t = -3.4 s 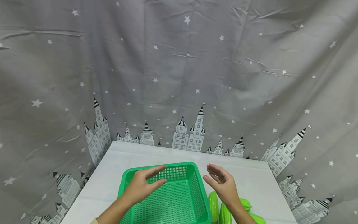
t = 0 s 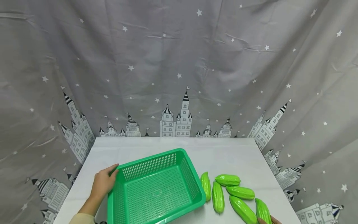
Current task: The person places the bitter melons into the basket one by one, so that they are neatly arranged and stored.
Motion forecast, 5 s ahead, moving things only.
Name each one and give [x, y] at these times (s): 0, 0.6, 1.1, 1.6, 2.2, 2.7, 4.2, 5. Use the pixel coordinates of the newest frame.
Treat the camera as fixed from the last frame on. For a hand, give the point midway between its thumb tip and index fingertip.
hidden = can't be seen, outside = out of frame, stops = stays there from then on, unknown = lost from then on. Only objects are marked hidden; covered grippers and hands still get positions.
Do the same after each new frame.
green bitter melon: hidden [272, 175] [278, 147] [267, 147] [235, 137] [202, 136] [137, 175] [135, 183]

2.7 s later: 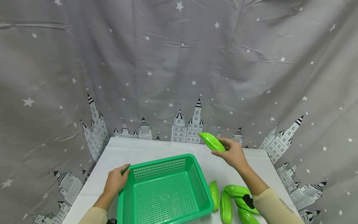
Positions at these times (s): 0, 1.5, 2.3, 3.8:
green bitter melon: [213, 142] [148, 175] [145, 184] [147, 185]
right hand: [207, 146] [143, 178] [141, 186] [144, 167]

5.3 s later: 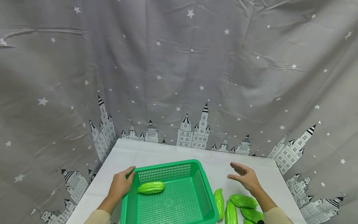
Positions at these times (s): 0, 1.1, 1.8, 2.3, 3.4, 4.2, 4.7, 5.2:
green bitter melon: [252, 215] [252, 215] [252, 215] [252, 215] [256, 215] [261, 215] [265, 209] [264, 207]
right hand: [223, 169] [262, 195] [260, 209] [257, 214] [254, 215] [259, 214] [263, 210] [262, 207]

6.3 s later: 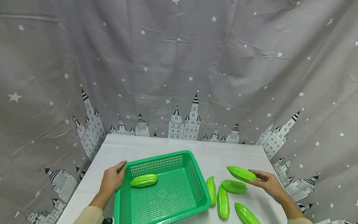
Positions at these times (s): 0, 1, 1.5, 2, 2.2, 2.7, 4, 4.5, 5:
green bitter melon: [242, 174] [213, 157] [195, 154] [174, 155] [166, 157] [152, 167] [144, 193] stops
right hand: [241, 174] [212, 158] [195, 154] [174, 155] [166, 157] [152, 167] [145, 194] [140, 180] [145, 167]

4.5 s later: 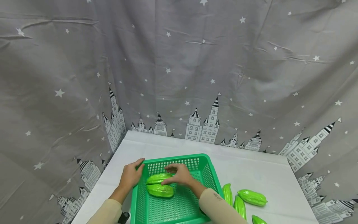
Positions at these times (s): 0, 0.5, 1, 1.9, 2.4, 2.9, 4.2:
right hand: [157, 177] [162, 165] [179, 159] [213, 160] [233, 172] [247, 186] [249, 196]

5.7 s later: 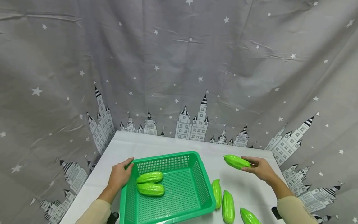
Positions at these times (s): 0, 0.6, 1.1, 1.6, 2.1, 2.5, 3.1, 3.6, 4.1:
green bitter melon: [237, 162] [216, 157] [199, 157] [187, 156] [173, 157] [163, 166] [150, 177] [146, 193] [148, 194]
right hand: [234, 162] [213, 157] [197, 157] [185, 156] [172, 158] [162, 166] [151, 178] [148, 192] [150, 194]

